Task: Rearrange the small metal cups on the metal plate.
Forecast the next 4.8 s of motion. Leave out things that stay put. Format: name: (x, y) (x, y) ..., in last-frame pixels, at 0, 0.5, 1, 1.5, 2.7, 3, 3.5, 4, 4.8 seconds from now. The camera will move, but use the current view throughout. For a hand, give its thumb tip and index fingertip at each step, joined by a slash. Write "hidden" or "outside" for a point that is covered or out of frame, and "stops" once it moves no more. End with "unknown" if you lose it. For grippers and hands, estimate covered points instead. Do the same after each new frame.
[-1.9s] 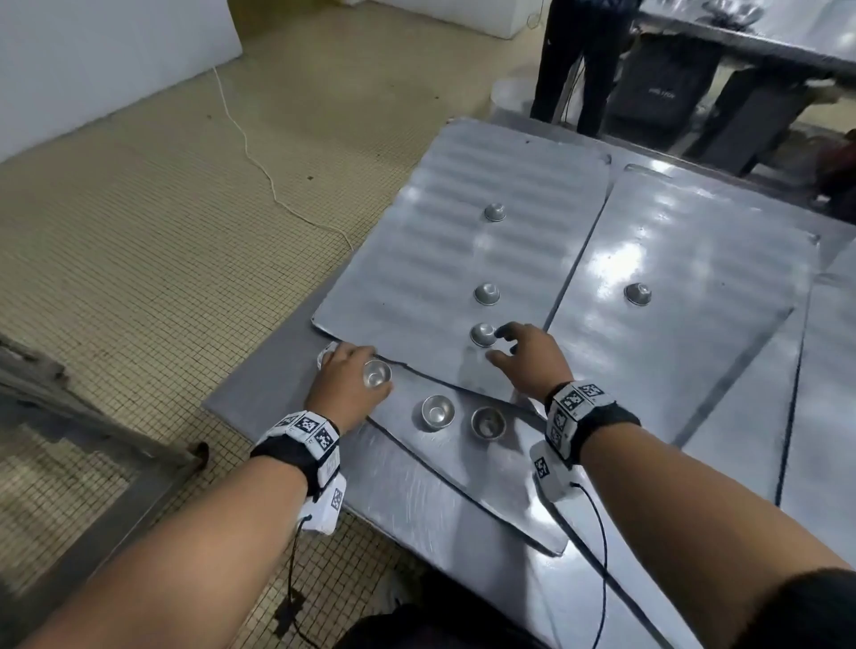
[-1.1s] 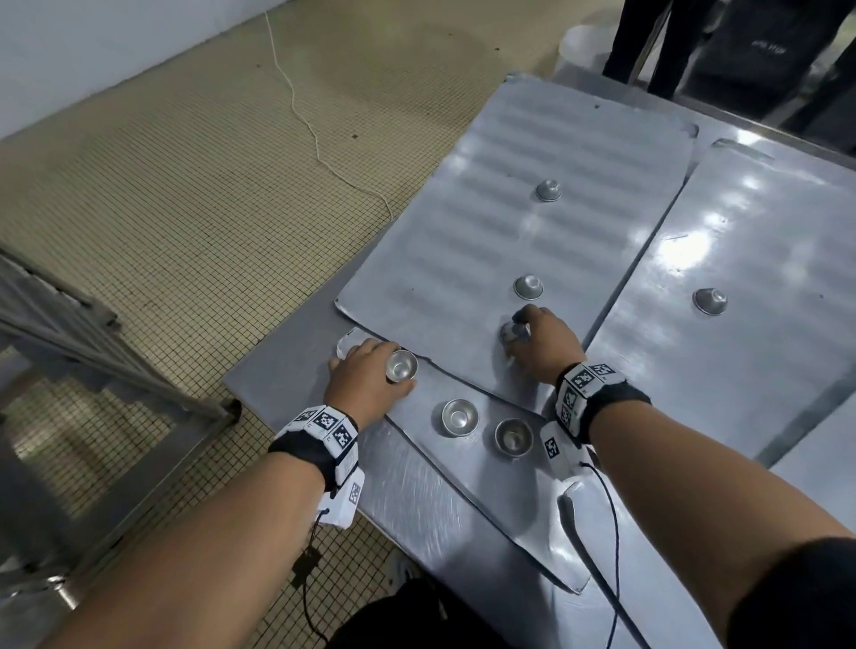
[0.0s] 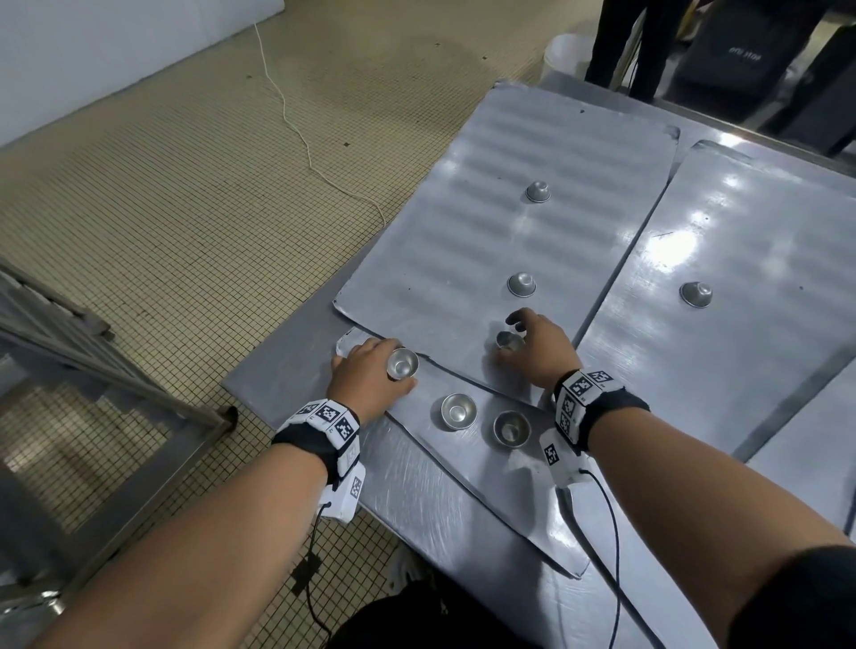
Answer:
small metal cup: (401, 363) (403, 361) (450, 378) (459, 405) (492, 371) (516, 360) (528, 347) stops
small metal cup: (508, 343) (519, 343) (525, 382) (520, 424) (579, 381) (615, 380) (625, 371) stops
left hand: (415, 377)/(400, 346) (418, 376)/(403, 351) (464, 402)/(454, 367) (471, 434)/(468, 394) (504, 396)/(498, 369) (525, 383)/(524, 360) (540, 368)/(539, 336) (530, 302)/(527, 269) (533, 300)/(522, 284)
right hand: (499, 343)/(508, 325) (508, 352)/(513, 342) (508, 395)/(519, 366) (507, 440)/(514, 409) (562, 395)/(574, 364) (603, 387)/(612, 363) (605, 375)/(617, 351) (685, 305)/(702, 295) (687, 307)/(705, 297)

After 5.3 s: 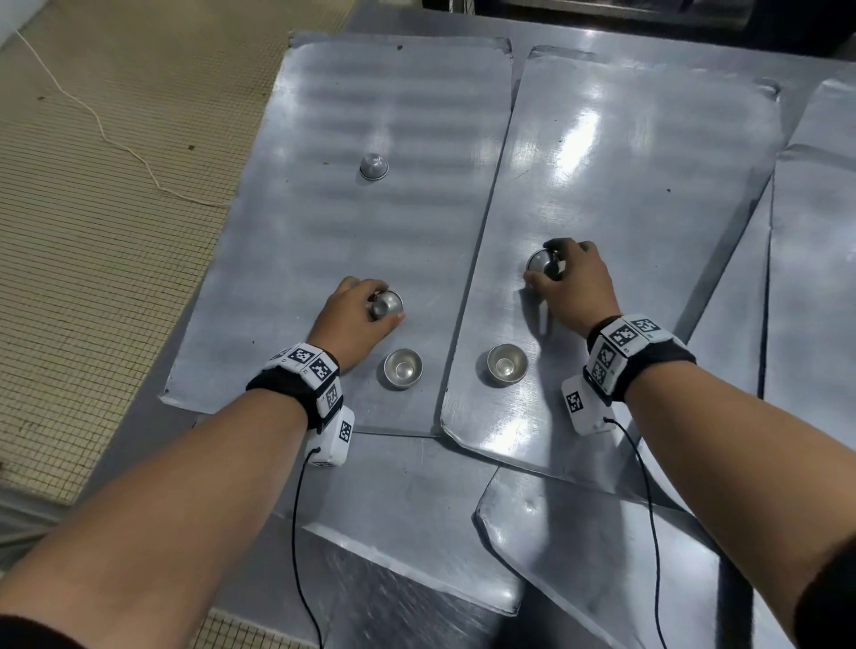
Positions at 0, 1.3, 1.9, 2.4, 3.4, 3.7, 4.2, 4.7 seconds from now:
small metal cup: (385, 305) (377, 315) (392, 332) (400, 365) (409, 297) stops
small metal cup: (543, 265) (540, 291) (526, 322) (513, 358) (513, 302) (504, 278) stops
left hand: (401, 314)/(389, 290) (395, 331)/(377, 298) (417, 355)/(397, 325) (422, 390)/(408, 355) (430, 312)/(410, 279) (434, 295)/(401, 261) (377, 200)/(359, 178) (383, 183)/(371, 162)
right hand: (529, 272)/(546, 247) (520, 299)/(538, 265) (497, 339)/(513, 313) (485, 376)/(501, 344) (496, 318)/(501, 291) (485, 299)/(492, 266) (479, 301)/(488, 268) (476, 302)/(487, 271)

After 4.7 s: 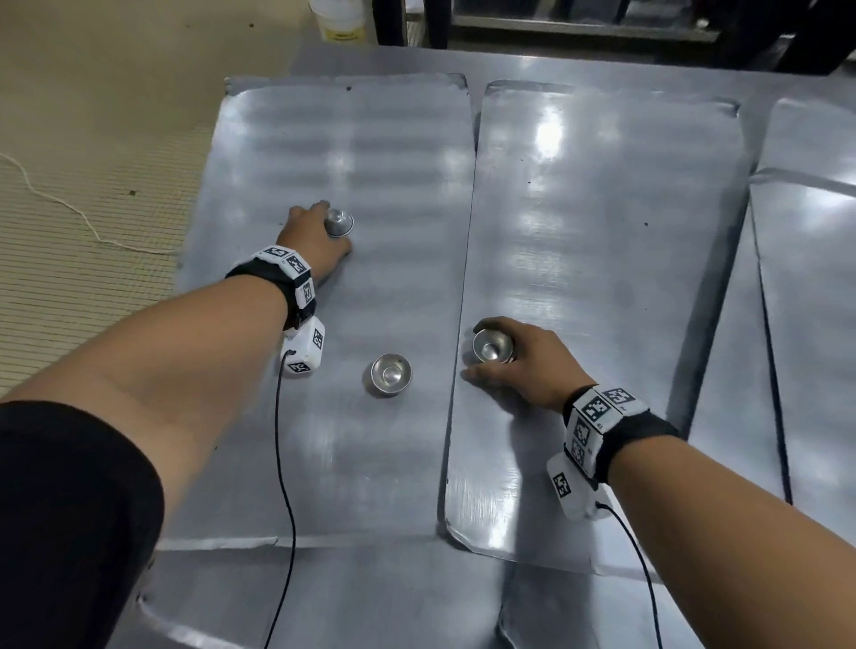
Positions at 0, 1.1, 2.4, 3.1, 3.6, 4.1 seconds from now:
small metal cup: (492, 347) (491, 346) (492, 361) (501, 394) (534, 423) (754, 514)
small metal cup: (338, 222) (355, 270) (368, 346) (389, 373) (408, 372) (604, 465)
left hand: (348, 243)/(332, 219) (367, 284)/(356, 255) (387, 373)/(382, 335) (399, 403)/(404, 353) (419, 403)/(422, 359) (623, 514)/(616, 440)
right hand: (468, 374)/(475, 335) (464, 375)/(472, 333) (474, 382)/(485, 339) (482, 416)/(495, 370) (509, 438)/(529, 396) (710, 529)/(729, 466)

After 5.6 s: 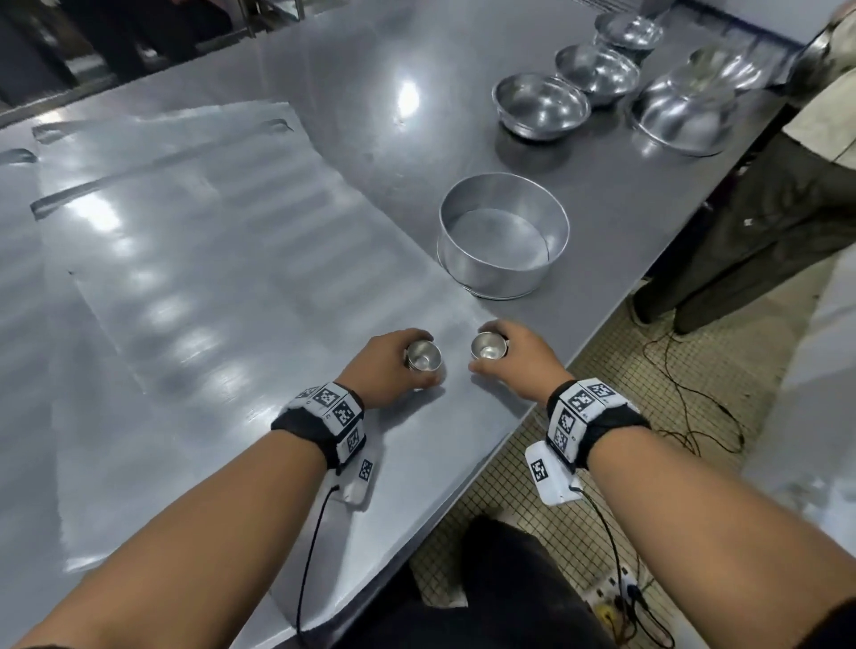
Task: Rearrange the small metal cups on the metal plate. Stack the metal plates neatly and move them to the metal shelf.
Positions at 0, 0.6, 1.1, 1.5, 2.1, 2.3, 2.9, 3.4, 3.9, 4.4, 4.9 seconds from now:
small metal cup: (490, 347) (556, 318) (583, 299) stops
small metal cup: (423, 356) (514, 334) (554, 317) (553, 314) (567, 308) (570, 308) (570, 308) (570, 308) (570, 308) hidden hidden
left hand: (440, 376)/(433, 341) (539, 347)/(512, 317) (571, 333)/(548, 310) (573, 328)/(549, 315) (583, 323)/(557, 304) (572, 292)/(539, 292) (526, 255)/(477, 254) (535, 265)/(490, 260) (488, 277)/(468, 290) (330, 381)/(290, 377) (242, 429)/(167, 430)
right hand: (469, 367)/(478, 334) (553, 341)/(545, 312) (583, 322)/(569, 290) (588, 316)/(575, 284) (592, 312)/(573, 281) (586, 286)/(575, 262) (563, 239)/(558, 219) (577, 243)/(573, 220) (560, 207)/(554, 201) (435, 309)/(428, 284) (422, 319)/(433, 269)

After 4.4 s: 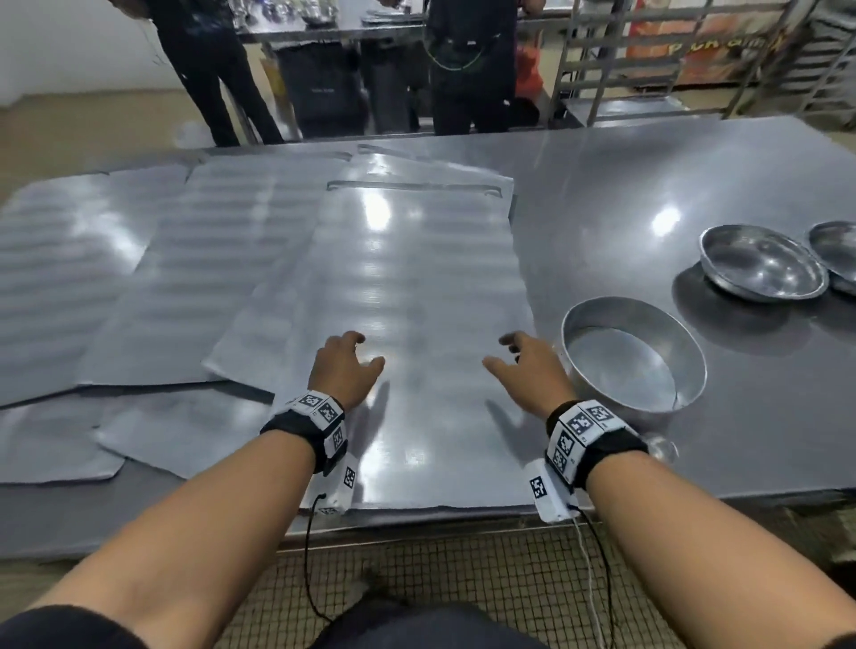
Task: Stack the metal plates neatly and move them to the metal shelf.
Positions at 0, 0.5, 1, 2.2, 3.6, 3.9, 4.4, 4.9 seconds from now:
large flat metal plate: (415, 335) (415, 335) (400, 332) (375, 306) (377, 285) (384, 272) (386, 271) (377, 264)
large flat metal plate: (257, 335) (257, 335) (257, 335) (404, 151) hidden (329, 422) (333, 420) (336, 413)
left hand: (381, 358)/(363, 341) (317, 354)/(286, 327) (316, 325)/(293, 325) (288, 269)/(275, 249) (298, 256)/(287, 240) (305, 245)/(296, 230) (299, 247)/(288, 243) (271, 287)/(263, 291)
right hand: (486, 357)/(499, 340) (485, 370)/(525, 339) (491, 334)/(528, 315) (472, 304)/(481, 296) (471, 290)/(488, 282) (472, 278)/(494, 270) (476, 283)/(496, 271) (470, 331)/(487, 320)

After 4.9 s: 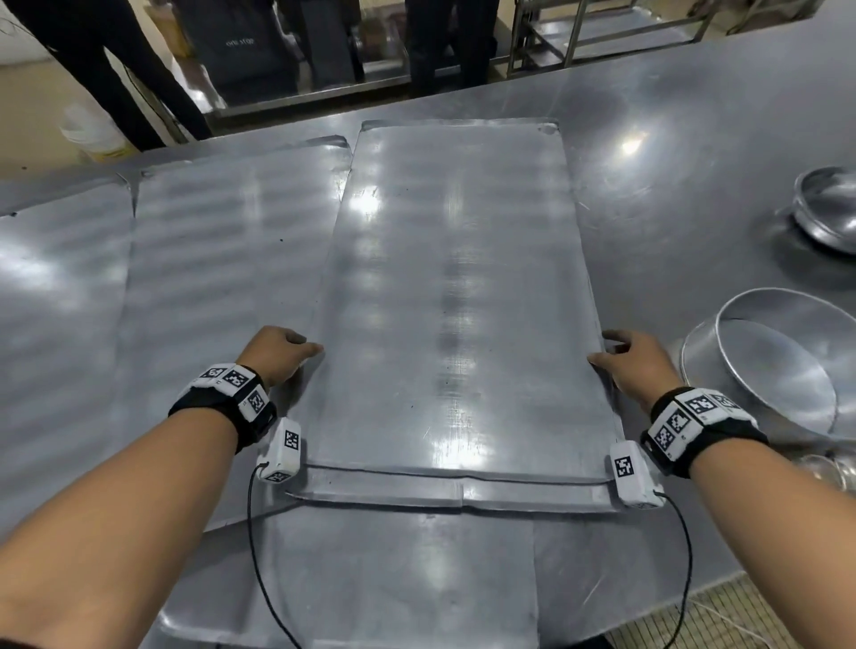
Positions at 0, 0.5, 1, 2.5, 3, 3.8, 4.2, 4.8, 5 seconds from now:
large flat metal plate: (457, 294) (470, 308) (510, 336) (500, 370) (503, 371) (568, 462) (581, 500) (590, 515) (585, 510)
large flat metal plate: (455, 492) (472, 509) (544, 541) (535, 589) (538, 587) outside outside outside outside
left hand: (321, 347)/(308, 350) (330, 385)/(315, 377) (405, 457)/(376, 430) (403, 535)/(353, 491) (399, 545)/(375, 502) outside/(378, 626) outside outside outside
right hand: (589, 358)/(601, 338) (606, 397)/(611, 367) (638, 401)/(638, 372) (657, 507)/(683, 474) (670, 522)/(686, 496) (724, 581)/(738, 554) (744, 601)/(755, 564) (754, 592)/(761, 535) (751, 588)/(761, 533)

